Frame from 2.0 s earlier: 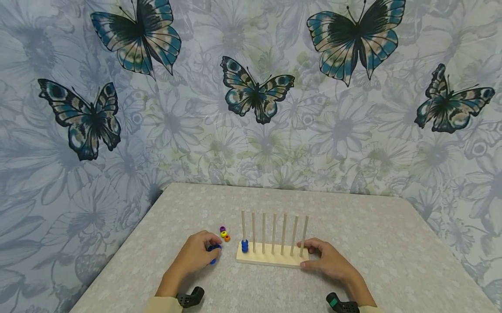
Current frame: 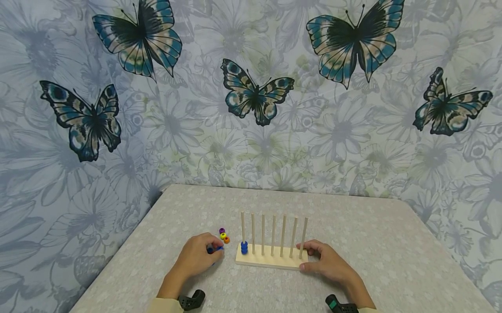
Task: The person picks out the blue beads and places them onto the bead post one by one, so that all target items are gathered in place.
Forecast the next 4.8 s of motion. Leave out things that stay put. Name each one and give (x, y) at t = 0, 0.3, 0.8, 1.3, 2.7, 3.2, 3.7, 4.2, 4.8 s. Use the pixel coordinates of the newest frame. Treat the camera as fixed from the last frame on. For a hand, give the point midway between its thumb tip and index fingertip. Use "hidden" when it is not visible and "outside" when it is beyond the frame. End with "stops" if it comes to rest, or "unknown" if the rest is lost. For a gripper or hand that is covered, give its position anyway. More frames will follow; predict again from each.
blue bead: (220, 249) (222, 246) (219, 233) (217, 223) (230, 198) (238, 204) (242, 209) stops
left hand: (217, 249) (217, 248) (215, 235) (214, 222) (226, 198) (235, 205) (240, 210) stops

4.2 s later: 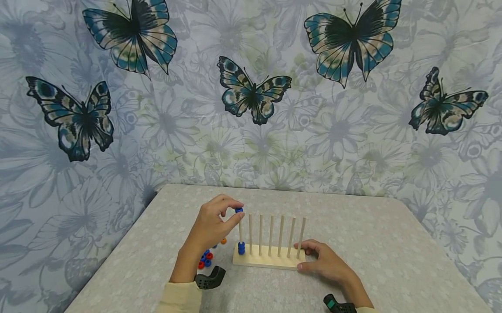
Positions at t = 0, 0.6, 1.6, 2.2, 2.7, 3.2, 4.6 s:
blue bead: (239, 210) (239, 212) (241, 242) stops
left hand: (238, 212) (238, 213) (235, 212) (217, 202) (206, 206) (199, 216) (210, 241)

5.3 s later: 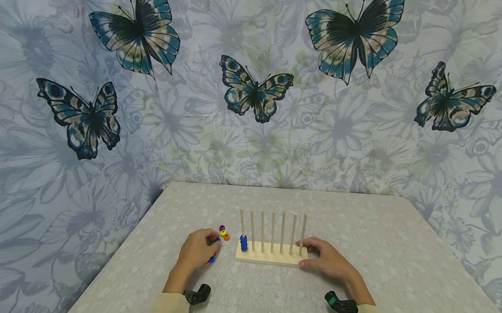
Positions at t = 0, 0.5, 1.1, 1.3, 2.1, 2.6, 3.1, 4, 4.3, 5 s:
blue bead: (217, 239) (216, 239) (216, 236) (215, 233) (215, 224) (219, 213) (227, 201) (234, 200) (236, 202) (240, 204)
left hand: (214, 240) (214, 240) (213, 236) (212, 233) (212, 223) (215, 213) (224, 203) (232, 202) (233, 204) (237, 205)

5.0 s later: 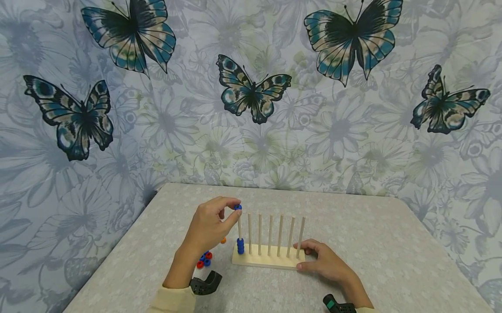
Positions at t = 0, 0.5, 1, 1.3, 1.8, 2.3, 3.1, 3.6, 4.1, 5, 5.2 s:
blue bead: (238, 207) (239, 209) (239, 211) (239, 212) (239, 212) (240, 238) stops
left hand: (234, 208) (235, 210) (235, 211) (235, 213) (236, 214) (233, 210) (213, 206) (202, 223) (197, 233) (200, 249) (201, 250)

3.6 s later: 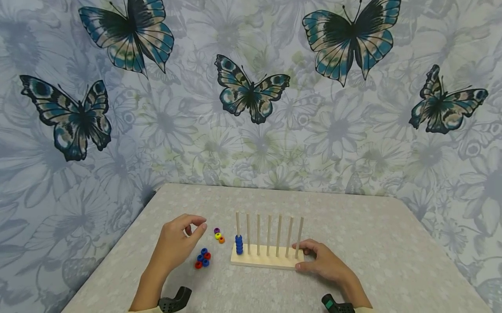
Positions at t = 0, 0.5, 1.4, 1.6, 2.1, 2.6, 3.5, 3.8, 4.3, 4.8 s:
blue bead: (204, 251) (204, 251) (204, 251) (204, 251) (206, 251) (206, 251) (206, 251) (206, 248) (206, 242) (212, 228)
left hand: (201, 223) (196, 233) (199, 249) (200, 250) (201, 251) (200, 251) (200, 251) (200, 249) (201, 242) (206, 228)

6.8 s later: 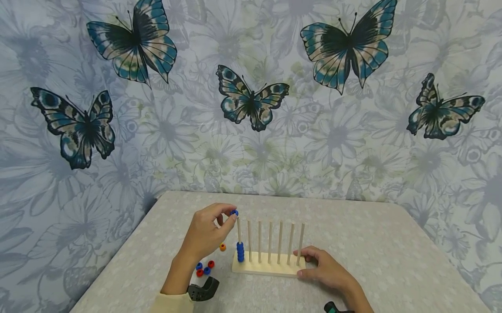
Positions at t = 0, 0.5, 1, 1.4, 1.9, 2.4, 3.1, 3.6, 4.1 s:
blue bead: (235, 213) (237, 215) (238, 215) (239, 216) (239, 217) (239, 218) (241, 240) stops
left hand: (231, 214) (233, 215) (234, 216) (234, 217) (234, 218) (235, 218) (233, 217) (229, 214) (220, 209)

